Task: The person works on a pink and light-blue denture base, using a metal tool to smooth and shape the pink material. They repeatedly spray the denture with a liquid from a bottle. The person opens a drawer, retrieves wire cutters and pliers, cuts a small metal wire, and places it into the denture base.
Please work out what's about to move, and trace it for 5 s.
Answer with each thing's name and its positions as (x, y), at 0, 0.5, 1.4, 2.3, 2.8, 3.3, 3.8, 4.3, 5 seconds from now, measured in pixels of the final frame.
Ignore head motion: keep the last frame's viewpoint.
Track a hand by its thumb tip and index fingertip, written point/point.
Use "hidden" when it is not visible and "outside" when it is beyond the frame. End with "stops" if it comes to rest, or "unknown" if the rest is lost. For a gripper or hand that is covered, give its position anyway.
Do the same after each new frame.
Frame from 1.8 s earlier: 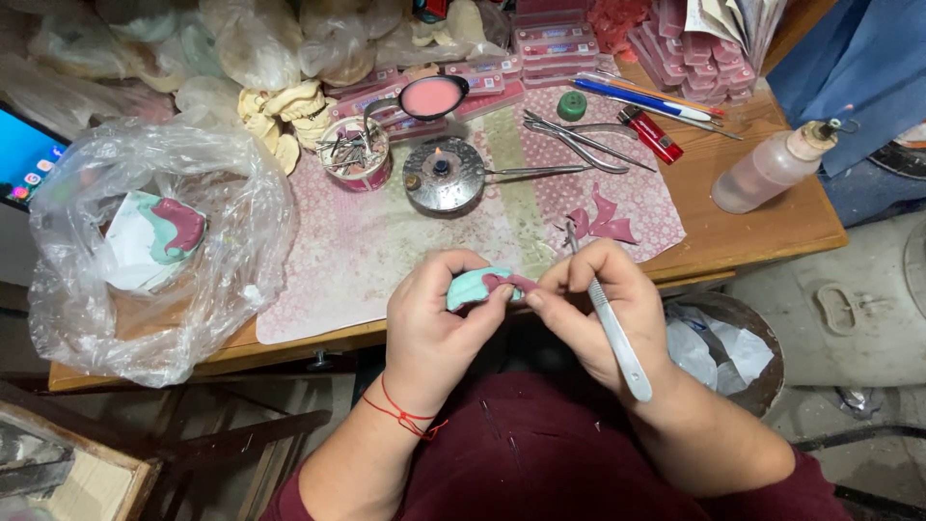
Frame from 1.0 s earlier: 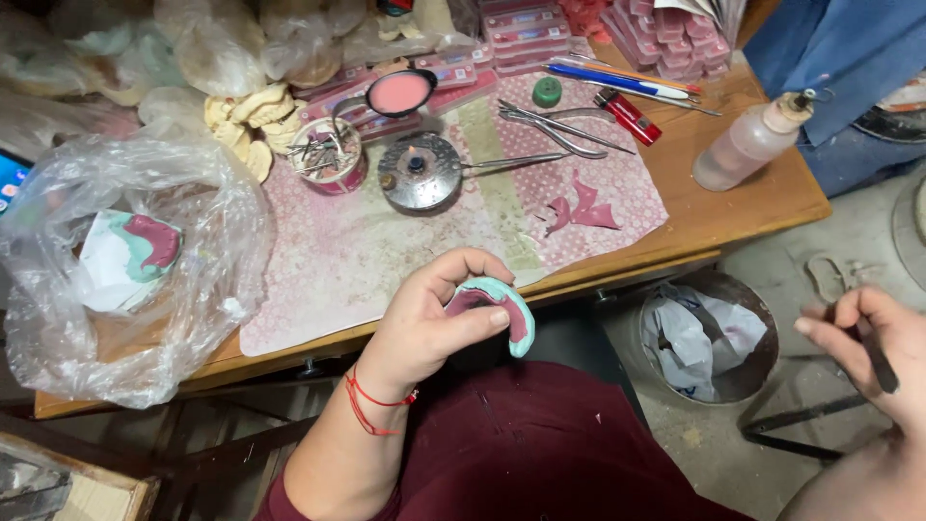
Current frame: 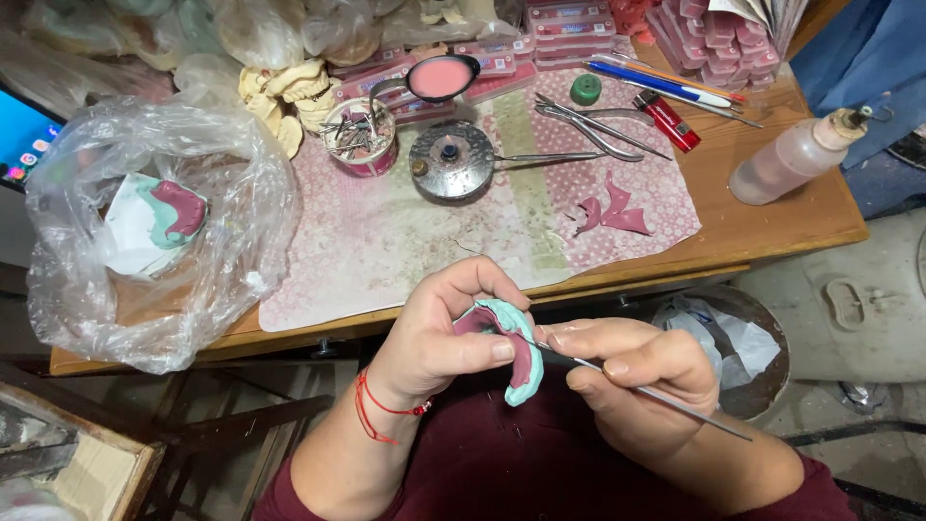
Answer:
light-blue dental model with pink horseshoe base: (506, 342) (500, 343) (503, 333) (535, 293) (521, 293) (481, 267) (492, 265) (488, 266) (484, 289)
metal scalpel: (637, 386) (625, 387) (666, 370) (645, 310) (650, 339) (815, 221) (636, 330) (622, 333) (728, 301)
translucent squeeze bottle with metal nozzle: (793, 158) (793, 158) (793, 158) (793, 158) (793, 158) (797, 158) (577, 286) (560, 290) (675, 250)
left hand: (514, 347)/(517, 311) (509, 352)/(509, 315) (516, 344)/(511, 310) (531, 306)/(522, 233) (538, 291)/(540, 271) (498, 265)/(501, 247) (492, 292)/(504, 226) (489, 296)/(494, 223) (506, 285)/(510, 257)
right hand: (579, 387)/(614, 375) (565, 386)/(596, 378) (621, 353)/(651, 348) (557, 294)/(608, 285) (570, 313)/(617, 316) (757, 171)/(824, 179) (560, 324)/(619, 311) (553, 317)/(612, 323) (645, 283)/(715, 275)

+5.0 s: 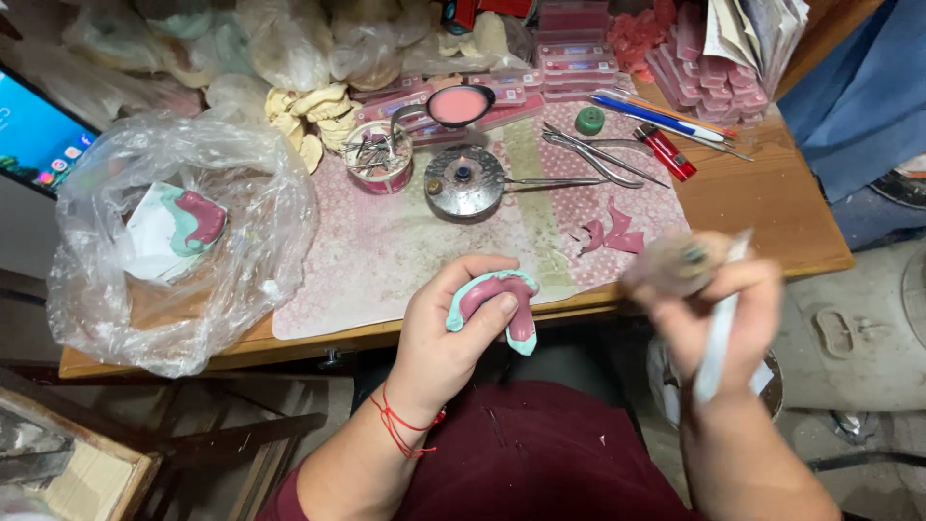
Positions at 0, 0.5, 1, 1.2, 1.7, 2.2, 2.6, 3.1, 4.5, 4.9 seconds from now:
light-blue dental model with pink horseshoe base: (493, 301) (507, 304) (499, 287) (487, 290) (465, 298) (466, 308) (466, 303) (474, 308) stops
metal scalpel: (722, 318) (813, 259) (650, 332) (598, 345) (565, 369) (561, 375) (570, 375) (604, 351) (584, 370) (594, 364)
translucent squeeze bottle with metal nozzle: (673, 269) (775, 192) stops
left hand: (514, 298)/(519, 272) (525, 297)/(531, 270) (513, 280)/(510, 254) (504, 280)/(500, 253) (493, 284)/(483, 258) (487, 287)/(475, 263) (486, 287)/(480, 263) (489, 301)/(490, 278) (492, 297)/(489, 272) (502, 300)/(499, 275)
right hand: (645, 300)/(710, 294) (757, 214)/(830, 217) (611, 306)/(610, 299) (541, 317)/(561, 304) (504, 316)/(523, 332) (502, 318)/(523, 338) (504, 316)/(522, 333) (526, 322)/(551, 336) (517, 320)/(533, 339) (522, 324)/(546, 336)

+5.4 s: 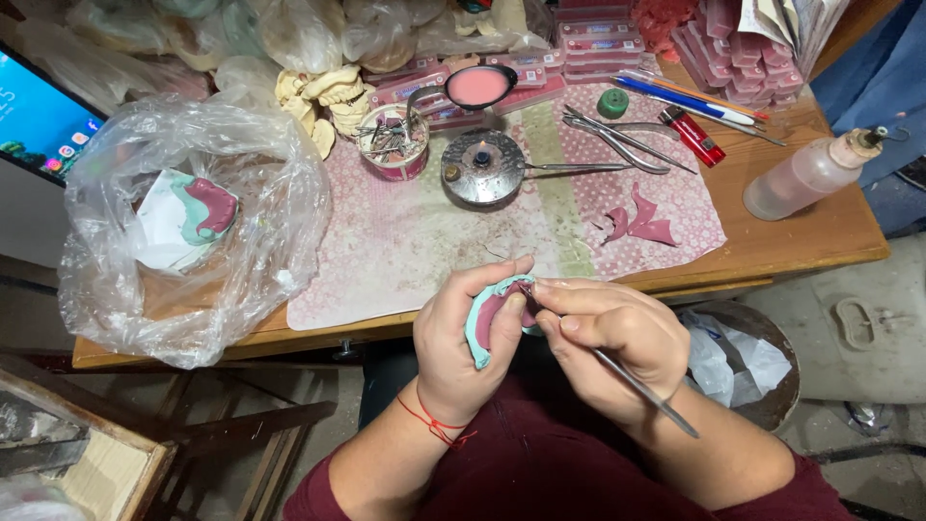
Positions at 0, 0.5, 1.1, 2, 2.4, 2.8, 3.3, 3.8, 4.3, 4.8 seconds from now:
metal scalpel: (613, 365) (630, 349) (627, 357) (631, 361) (625, 364) (620, 369) (619, 368) (603, 372) stops
left hand: (519, 296)/(517, 271) (528, 304)/(530, 280) (524, 300)/(526, 274) (529, 311)/(535, 293) (534, 314)/(540, 296) (527, 314)/(535, 297) (530, 309)/(541, 289) (522, 303)/(532, 275) (522, 309)/(533, 284) (523, 313)/(536, 293)

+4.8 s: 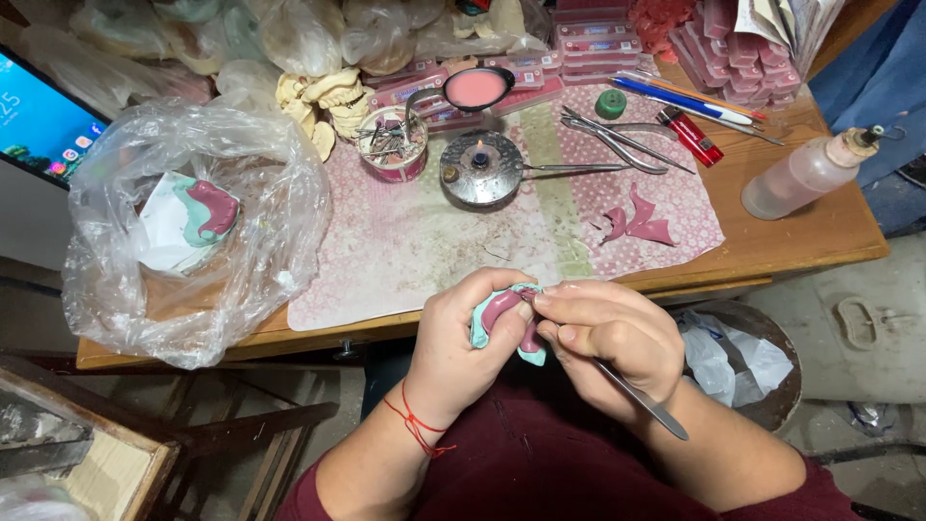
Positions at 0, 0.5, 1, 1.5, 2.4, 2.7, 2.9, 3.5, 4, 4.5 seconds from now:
light-blue dental model with pink horseshoe base: (506, 314) (507, 335) (511, 320) (506, 310) (469, 319) (440, 316) (453, 307) (480, 266) (434, 256) (431, 255)
metal scalpel: (608, 372) (635, 387) (676, 366) (627, 363) (704, 345) (633, 267) (633, 279) (669, 254) (711, 261) (686, 263)
large pointed pink wax scrap: (647, 221) (647, 221) (647, 221) (647, 221) (647, 221) hidden hidden hidden (645, 217) (631, 210)
left hand: (523, 312)/(536, 292) (543, 329)/(550, 313) (536, 315)/(545, 294) (530, 305)/(539, 282) (497, 315)/(483, 288) (467, 312)/(453, 287) (478, 304)/(465, 277) (495, 282)/(481, 228) (426, 269)/(415, 235) (625, 253)/(617, 225)
right hand: (542, 323)/(558, 343) (556, 340)/(572, 354) (631, 303)/(599, 290) (572, 308)/(615, 345) (648, 315)/(694, 320) (599, 267)/(630, 251) (605, 260)/(603, 238) (628, 226)/(667, 226) (685, 213)/(711, 251) (658, 221)/(688, 246)

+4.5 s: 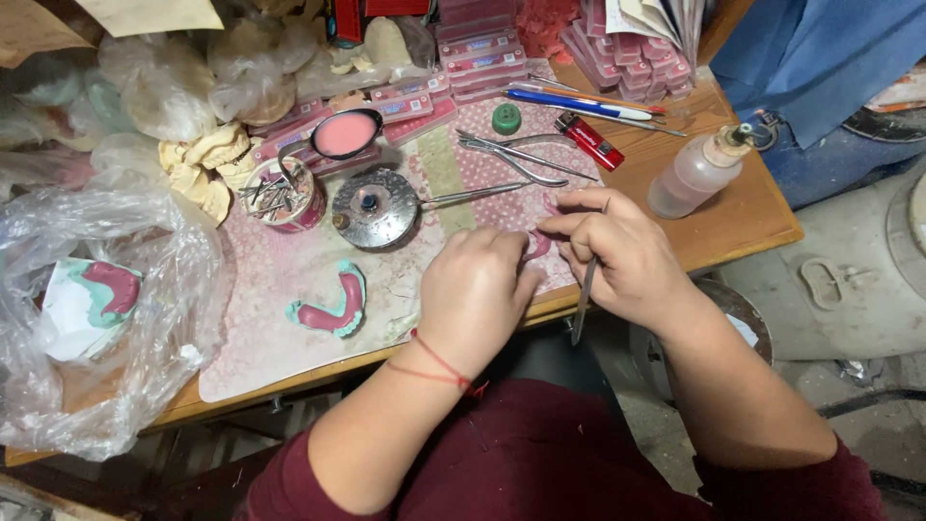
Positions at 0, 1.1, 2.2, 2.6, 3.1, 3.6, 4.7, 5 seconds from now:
light-blue dental model with pink horseshoe base: (331, 307) (331, 307) (331, 307) (331, 307) (331, 307) (331, 307) (331, 307) (351, 310)
metal scalpel: (587, 282) (713, 431) (615, 361) (638, 346) (668, 326) (525, 206) (561, 213) (561, 213)
small curved pink wax scrap: (537, 246) (643, 335) hidden hidden hidden hidden hidden hidden
thin wire-like pink strip: hidden (617, 355) hidden hidden (488, 380) (319, 350) (379, 197) (381, 196)
left hand: (535, 274)/(524, 246) (629, 350)/(628, 362) (567, 371)/(546, 366) (532, 360)/(519, 352) (476, 381)/(486, 370) (305, 354)/(308, 358) (305, 305)/(306, 291) (319, 297)/(315, 279)
right hand: (556, 241)/(586, 265) (648, 352)/(708, 384) (563, 326)/(576, 295) (664, 336)/(662, 289) (682, 346)/(676, 293) (542, 233)/(537, 229) (392, 194)/(405, 196) (396, 193)/(409, 196)

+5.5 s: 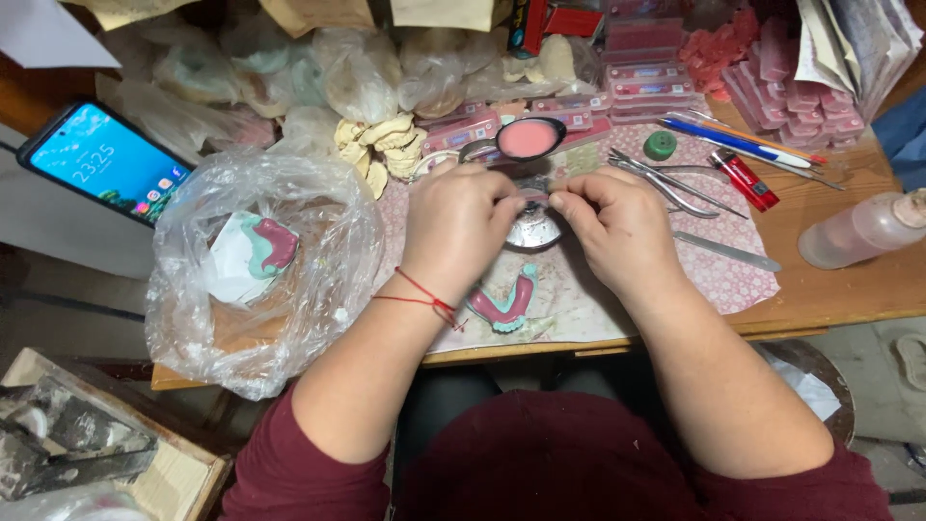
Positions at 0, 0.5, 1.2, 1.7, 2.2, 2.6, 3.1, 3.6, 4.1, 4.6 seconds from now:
thin wire-like pink strip: (534, 198) (533, 201) (521, 280) (507, 308) (507, 311) (505, 311) (503, 313) (504, 313) (504, 314) hidden
left hand: (518, 202)/(514, 201) (518, 204)/(515, 206) (510, 285)/(497, 297) (492, 324)/(497, 308) (499, 319)/(502, 308) (491, 315)/(495, 312) (481, 308)/(490, 303) (490, 308)/(493, 310) (489, 312)/(495, 307) (514, 321)/(509, 309)
right hand: (553, 193)/(554, 192) (570, 188)/(569, 188) (537, 265)/(546, 276) (523, 294)/(533, 307) (538, 272)/(536, 274) (530, 311)/(521, 304) stops

